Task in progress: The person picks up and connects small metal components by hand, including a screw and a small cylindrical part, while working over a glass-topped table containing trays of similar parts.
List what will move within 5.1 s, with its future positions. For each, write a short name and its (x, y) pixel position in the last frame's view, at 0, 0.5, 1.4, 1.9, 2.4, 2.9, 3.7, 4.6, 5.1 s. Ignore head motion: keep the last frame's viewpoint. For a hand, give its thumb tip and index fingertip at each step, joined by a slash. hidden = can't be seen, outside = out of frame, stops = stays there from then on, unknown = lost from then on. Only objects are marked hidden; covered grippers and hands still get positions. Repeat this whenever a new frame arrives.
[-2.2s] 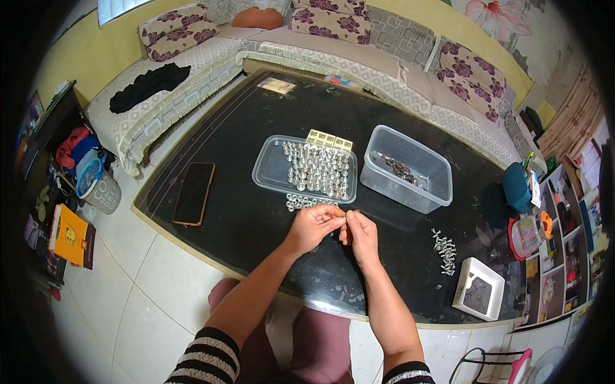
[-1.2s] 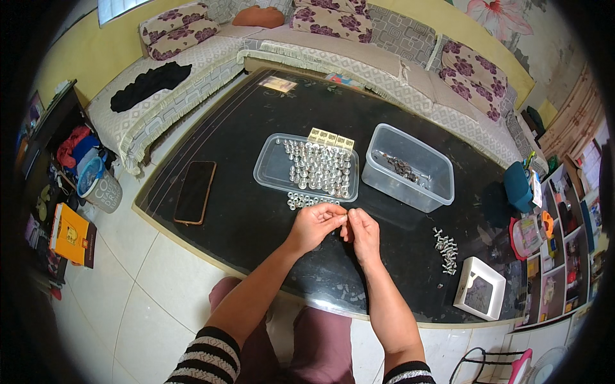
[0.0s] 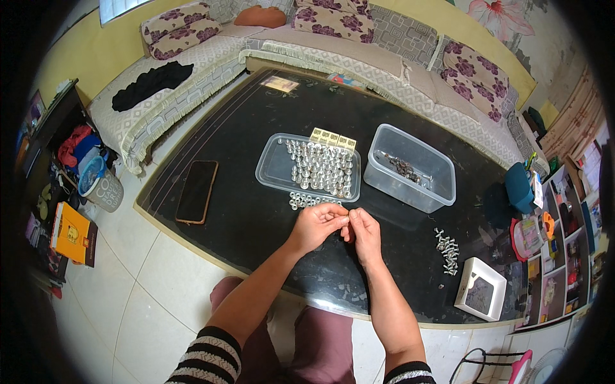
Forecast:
small silver screw: (349, 217) (350, 217) (351, 217) (351, 218) (351, 217) (351, 217) (338, 203) (291, 159) hidden
small silver nut: (347, 217) (348, 217) (349, 218) (349, 218) (349, 217) (349, 217) (337, 204) (291, 161) hidden
left hand: (344, 219)/(349, 216) (346, 220)/(351, 217) (346, 219)/(351, 216) (347, 217)/(351, 215) (346, 217)/(351, 214) (347, 217)/(350, 216) (335, 204)/(337, 200) (290, 161)/(290, 154) (320, 207)/(321, 200)
right hand: (354, 210)/(347, 224) (353, 211)/(346, 227) (354, 210)/(346, 223) (357, 208)/(348, 222) (358, 208)/(348, 225) (359, 207)/(348, 223) (355, 209)/(347, 224) (334, 218)/(336, 227) (336, 217)/(339, 221)

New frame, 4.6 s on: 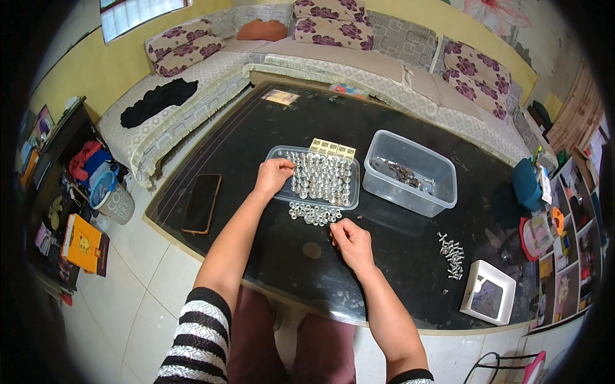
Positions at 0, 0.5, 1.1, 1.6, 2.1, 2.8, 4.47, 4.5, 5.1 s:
small silver screw: hidden hidden hidden (420, 225) (358, 228) (344, 218) (349, 218) stops
small silver nut: hidden hidden hidden hidden (298, 214) (340, 218) (346, 219) stops
left hand: (292, 172)/(292, 165) (319, 215)/(320, 209) (306, 218)/(307, 213) (291, 215)/(292, 205) (295, 218)/(293, 212) (333, 219)/(340, 214) (344, 222)/(348, 215) stops
right hand: (334, 226)/(336, 235) (335, 224)/(339, 229) (437, 233)/(439, 226) (423, 228)/(424, 225) (359, 233)/(358, 227) (349, 219)/(348, 212) (351, 216)/(347, 222) (351, 216)/(347, 223) (354, 216)/(347, 232)

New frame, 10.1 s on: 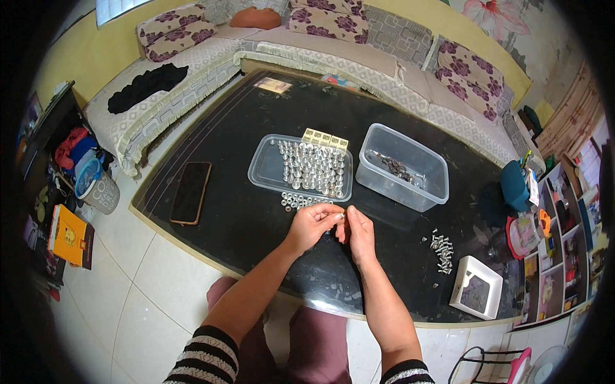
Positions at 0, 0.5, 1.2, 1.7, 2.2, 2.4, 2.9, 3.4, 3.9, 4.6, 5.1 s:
small silver screw: (344, 215) (344, 215) (344, 216) (342, 214) (342, 214) (346, 217) (345, 216) (326, 204) (281, 153) hidden hidden
small silver nut: (342, 215) (342, 216) (341, 217) (340, 215) (340, 215) (344, 217) (343, 217) (325, 205) (281, 155) hidden hidden
left hand: (339, 216)/(344, 211) (340, 216)/(345, 212) (339, 215)/(344, 211) (339, 215)/(345, 212) (339, 215)/(345, 212) (342, 217)/(346, 214) (343, 218)/(348, 215) (323, 205)/(325, 198) (279, 155)/(279, 150) (306, 196)/(306, 189) (306, 212)/(306, 204)
right hand: (348, 208)/(340, 221) (348, 208)/(339, 223) (349, 208)/(339, 222) (350, 207)/(338, 220) (351, 207)/(340, 222) (352, 208)/(340, 222) (352, 210)/(343, 227) (347, 211)/(340, 230) (332, 216)/(329, 231) (325, 216)/(323, 228) (420, 235)/(419, 229)

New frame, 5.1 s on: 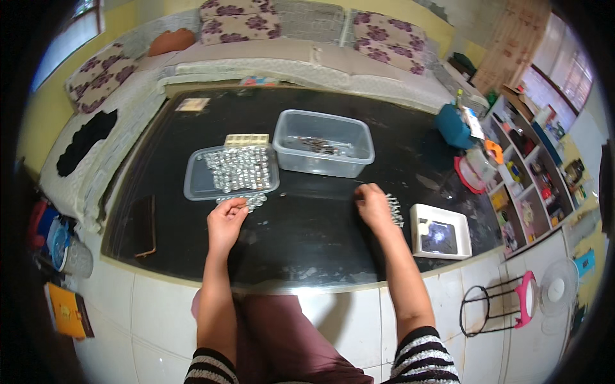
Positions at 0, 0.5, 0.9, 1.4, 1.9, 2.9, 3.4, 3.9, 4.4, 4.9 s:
small silver screw: hidden hidden (284, 207) (263, 202) (267, 200) (271, 202) stops
small silver nut: hidden hidden (226, 207) (259, 202) (265, 202) (269, 204) stops
left hand: (245, 209)/(243, 203) (219, 212)/(214, 202) (225, 211)/(220, 205) (255, 206)/(255, 200) (263, 206)/(264, 199) (266, 206)/(268, 199) stops
right hand: (363, 200)/(360, 194) (369, 202)/(366, 200) (290, 212)/(287, 206) (269, 202)/(266, 197) (271, 201)/(269, 197) (274, 200)/(271, 201) (274, 199)/(270, 208) (275, 201)/(274, 204) (274, 202)/(272, 203) (274, 200)/(270, 211)

